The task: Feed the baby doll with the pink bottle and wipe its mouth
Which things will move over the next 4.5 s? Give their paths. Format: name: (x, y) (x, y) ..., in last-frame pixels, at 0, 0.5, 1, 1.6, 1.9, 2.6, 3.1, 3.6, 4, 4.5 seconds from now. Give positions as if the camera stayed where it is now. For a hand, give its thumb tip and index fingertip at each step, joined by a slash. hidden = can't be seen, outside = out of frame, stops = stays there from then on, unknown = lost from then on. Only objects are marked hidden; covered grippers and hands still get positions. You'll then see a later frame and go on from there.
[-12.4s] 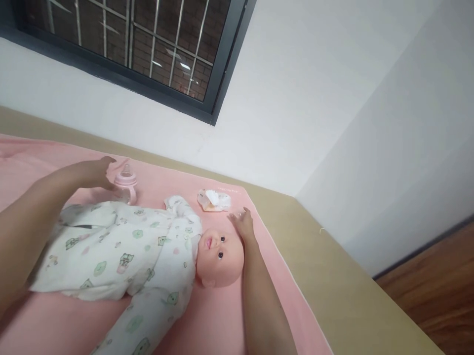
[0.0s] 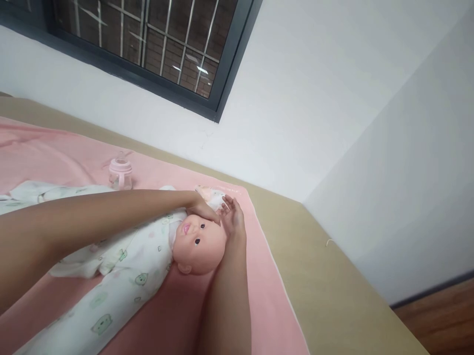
baby doll in white printed pajamas: (127, 251) (102, 244) stops
white tissue: (214, 198) (214, 198) (203, 198) (155, 174) hidden hidden (94, 215) (106, 215) (109, 212) (102, 213)
left hand: (218, 232)/(212, 242) (203, 200)/(206, 203) (195, 192)/(197, 188) (202, 184)/(189, 184) (188, 202)/(189, 200) (182, 223)/(174, 234) (180, 230)/(182, 233) (179, 226)/(183, 229) (181, 219)/(183, 226) (187, 214)/(187, 223)
right hand: (233, 197)/(226, 198) (217, 209)/(216, 211) (213, 204)/(219, 204) (228, 169)/(222, 171) (235, 183)/(226, 185) (213, 201)/(208, 202) stops

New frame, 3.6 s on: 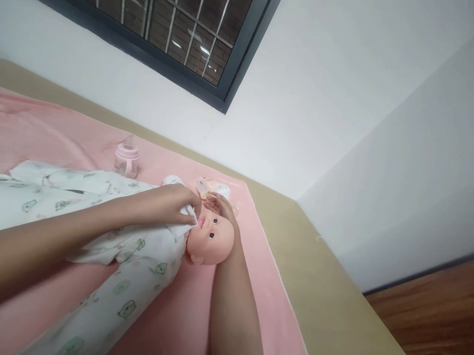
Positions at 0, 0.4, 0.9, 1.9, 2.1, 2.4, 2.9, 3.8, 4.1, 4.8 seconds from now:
white tissue: (185, 221) (188, 218) (190, 219) (194, 225) (195, 224) (194, 221) (187, 224) (189, 217) (191, 216) (195, 214)
left hand: (193, 219)/(196, 222) (194, 213)/(196, 219) (200, 208)/(199, 217) (202, 211)/(204, 224) (203, 211)/(204, 222) (204, 208)/(205, 219) (195, 222)/(201, 227) (196, 213)/(199, 214) (196, 211)/(198, 212) (202, 209)/(205, 209)

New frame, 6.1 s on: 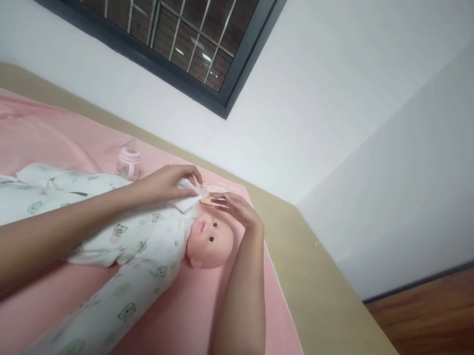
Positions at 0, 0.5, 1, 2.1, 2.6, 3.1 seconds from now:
pink baby bottle: (130, 163) (130, 163) (130, 163) (130, 163) (129, 160) (145, 150)
white tissue: (188, 196) (189, 193) (213, 185) (212, 190) stops
clear bottle cap: hidden hidden hidden (232, 210) (234, 210) (245, 196)
left hand: (198, 193)/(198, 186) (196, 184)/(193, 179) (159, 138)/(154, 140) (115, 157)/(129, 143) (129, 167)/(132, 155) (152, 153)/(150, 140)
right hand: (223, 195)/(213, 199) (206, 189)/(197, 197) (222, 185)/(217, 187) (231, 210)/(235, 202) (228, 215)/(238, 204) (234, 195)/(247, 188)

